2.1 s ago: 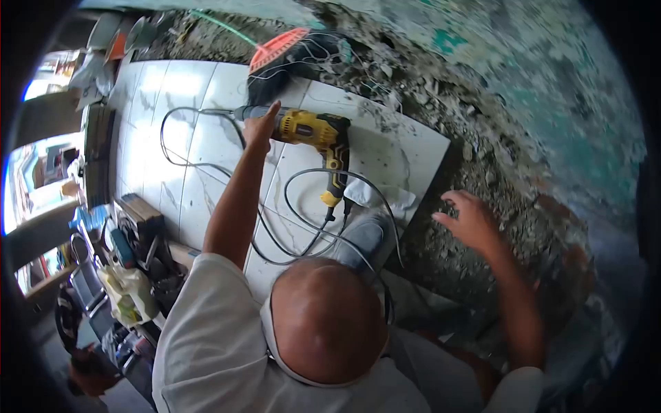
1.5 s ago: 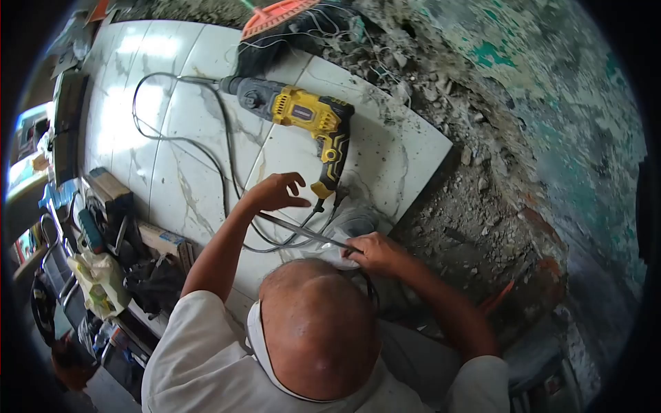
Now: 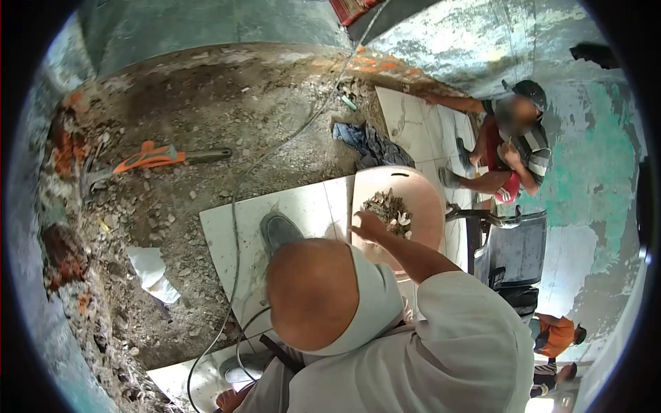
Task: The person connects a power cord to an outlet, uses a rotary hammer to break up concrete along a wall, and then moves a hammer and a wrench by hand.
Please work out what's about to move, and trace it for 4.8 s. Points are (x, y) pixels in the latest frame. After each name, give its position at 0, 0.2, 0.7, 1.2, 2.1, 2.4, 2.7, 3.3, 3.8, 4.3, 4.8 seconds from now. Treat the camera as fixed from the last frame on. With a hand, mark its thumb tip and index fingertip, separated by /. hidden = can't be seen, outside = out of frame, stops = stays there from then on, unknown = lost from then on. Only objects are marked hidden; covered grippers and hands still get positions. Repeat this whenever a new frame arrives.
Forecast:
black power cord with plug: (246, 336) (243, 361) outside outside outside outside outside outside outside outside (174, 403)
cream extension socket with grey cord: hidden hidden hidden (295, 326) (295, 326) (295, 326) (299, 313) outside hidden outside outside
left hand: (238, 388)/(231, 387) (230, 395)/(226, 396) outside outside outside outside outside (169, 403)/(150, 394) outside/(155, 405) outside outside/(164, 400)
right hand: (349, 228)/(355, 215) (361, 227)/(369, 218) (253, 202)/(242, 189) (165, 333)/(141, 321) (106, 283)/(96, 278) (272, 287)/(272, 283) (277, 291)/(274, 286) (151, 343)/(148, 341) (150, 392)/(154, 388) (180, 382)/(174, 373) (166, 409)/(144, 384)

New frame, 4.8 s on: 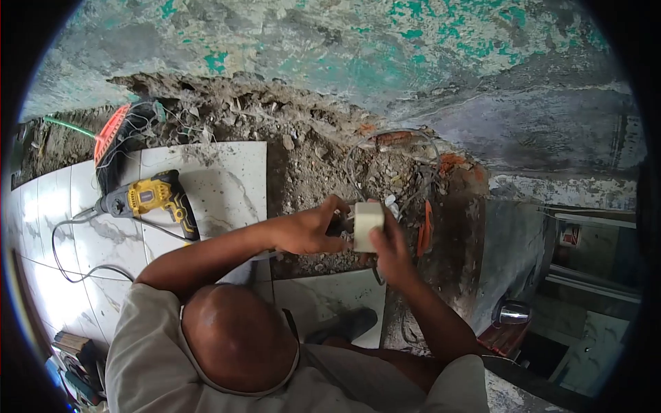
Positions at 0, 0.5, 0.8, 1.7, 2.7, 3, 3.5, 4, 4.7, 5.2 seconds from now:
black power cord with plug: (339, 223) (366, 219) (365, 216) (358, 217) (355, 211) (355, 211) (351, 214) (358, 213) stops
cream extension socket with grey cord: (368, 226) (379, 217) (375, 213) (364, 212) (374, 207) (369, 205) (364, 204) (367, 205) (369, 200) (375, 201)
left hand: (352, 245)/(347, 213) (354, 230)/(351, 223) (351, 226)/(353, 210) (332, 230)/(339, 217) (330, 227)/(346, 208) (329, 227)/(346, 208) (332, 230)/(337, 215) (332, 229)/(341, 214) (328, 234)/(350, 207) (336, 227)/(348, 209)
right hand: (371, 230)/(370, 204) (419, 205)/(379, 195) (407, 201)/(377, 193) (389, 198)/(359, 213) (383, 195)/(354, 216) (385, 194)/(354, 211) (382, 194)/(354, 212) (391, 195)/(358, 203) (397, 196)/(366, 185) (389, 203)/(370, 188)

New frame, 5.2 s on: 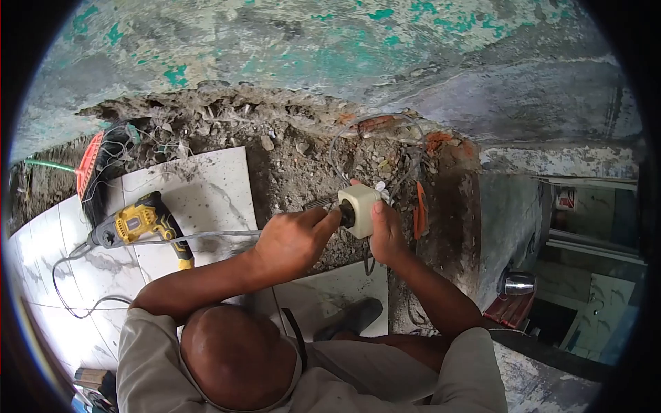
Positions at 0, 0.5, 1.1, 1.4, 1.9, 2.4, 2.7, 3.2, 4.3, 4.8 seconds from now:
black power cord with plug: (346, 214) (350, 213) (342, 212) (336, 211) (329, 211) (336, 209) (335, 208) (328, 209) (232, 267) (140, 342)
cream extension socket with grey cord: (359, 210) (367, 208) (369, 205) (367, 206) (371, 200) (368, 203) (370, 202) (372, 203) (254, 266) (181, 333)
left hand: (324, 233)/(334, 213) (318, 235)/(338, 209) (321, 237)/(332, 211) (314, 238)/(332, 207) (320, 240)/(334, 209) (318, 238)/(332, 204) (320, 236)/(333, 204) (327, 239)/(335, 213) (237, 273)/(241, 266) (166, 356)/(175, 341)
right hand: (377, 200)/(355, 185) (388, 200)/(361, 179) (387, 197)/(356, 177) (382, 203)/(357, 181) (389, 195)/(358, 176) (389, 194)/(357, 172) (388, 192)/(353, 172) (393, 191)/(359, 178) (381, 179)/(402, 160) (404, 156)/(397, 160)

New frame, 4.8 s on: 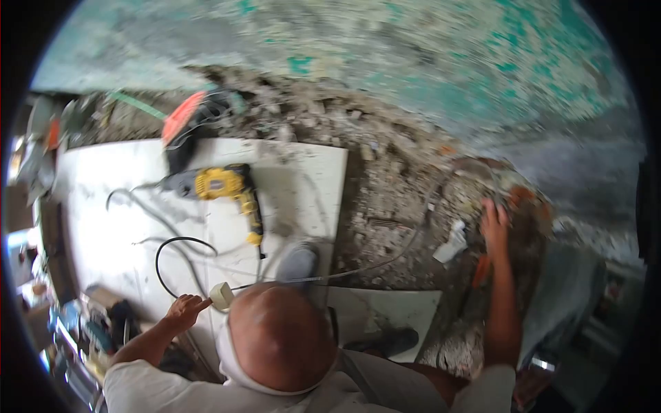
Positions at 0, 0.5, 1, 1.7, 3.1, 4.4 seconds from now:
yellow and black rotary hammer: (215, 184) (215, 184) (220, 184) (219, 196) (464, 271) (517, 214)
black power cord with plug: (176, 289) (220, 204) stops
cream extension socket with grey cord: (221, 296) (232, 228) stops
left hand: (197, 311)/(212, 302) (198, 211)/(188, 215) (180, 166)/(182, 176) (161, 199)/(171, 195) (450, 181)/(462, 206) (472, 143)/(497, 169)
right hand: (490, 203)/(482, 205) (540, 281)/(530, 277) (493, 334)/(491, 330) (375, 242)/(386, 207) (441, 349)/(464, 331) (547, 263)/(542, 246)

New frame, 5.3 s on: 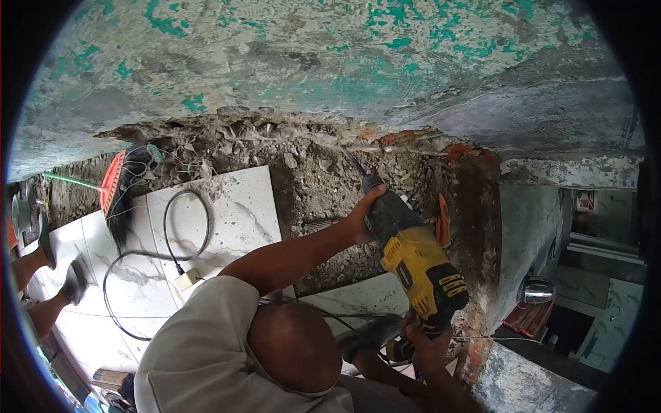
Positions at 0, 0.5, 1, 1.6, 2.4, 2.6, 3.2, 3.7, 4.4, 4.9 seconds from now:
yellow and black rotary hammer: (415, 260) (411, 248) (435, 204) (455, 170) (434, 271) (412, 269) (376, 254) (410, 239) (435, 287) (425, 270)
left hand: (382, 184)/(396, 199) (380, 173)/(394, 192) (388, 142)/(412, 165) (392, 133)/(417, 144) (413, 196)/(432, 210) (390, 194)/(416, 206) (352, 186)/(386, 192) (381, 177)/(411, 193) (433, 231)/(432, 238) (420, 217)/(417, 224)
right hand: (408, 328)/(415, 311) (409, 314)/(417, 299) (458, 269)/(460, 257) (493, 229)/(490, 214) (438, 339)/(459, 305) (417, 345)/(445, 300) (401, 320)/(410, 278) (422, 316)/(453, 258) (428, 334)/(441, 307) (425, 310)/(434, 289)

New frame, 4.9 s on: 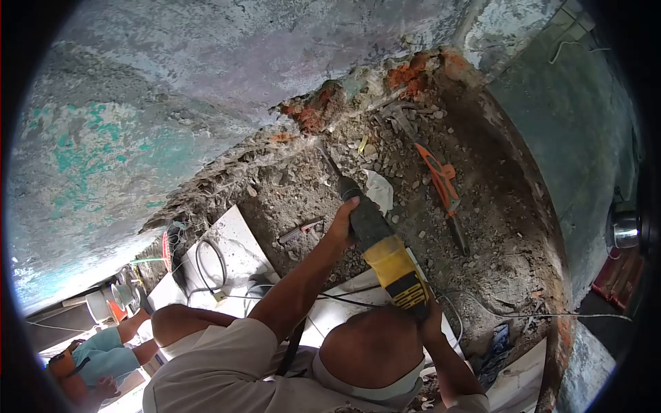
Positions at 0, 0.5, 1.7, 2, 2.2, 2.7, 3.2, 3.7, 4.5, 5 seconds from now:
yellow and black rotary hammer: (388, 260) (391, 260) (411, 195) (366, 87) (317, 69) (388, 118) (456, 186) (466, 110) (442, 67) (465, 194)
left hand: (355, 197)/(371, 202) (362, 193)/(368, 199) (348, 131)/(370, 141) (314, 92)/(346, 89) (289, 90)/(317, 77) (311, 104)/(350, 95) (383, 138)/(410, 144) (390, 97)/(412, 99) (376, 78)/(397, 77) (386, 163)/(398, 164)
right hand: (397, 313)/(418, 280) (395, 310)/(410, 293) (435, 282)/(443, 254) (397, 118)/(412, 115) (318, 74)/(347, 73) (460, 228)/(490, 179) (496, 247)/(500, 226) (518, 138)/(511, 134) (490, 65)/(488, 75) (500, 233)/(498, 219)

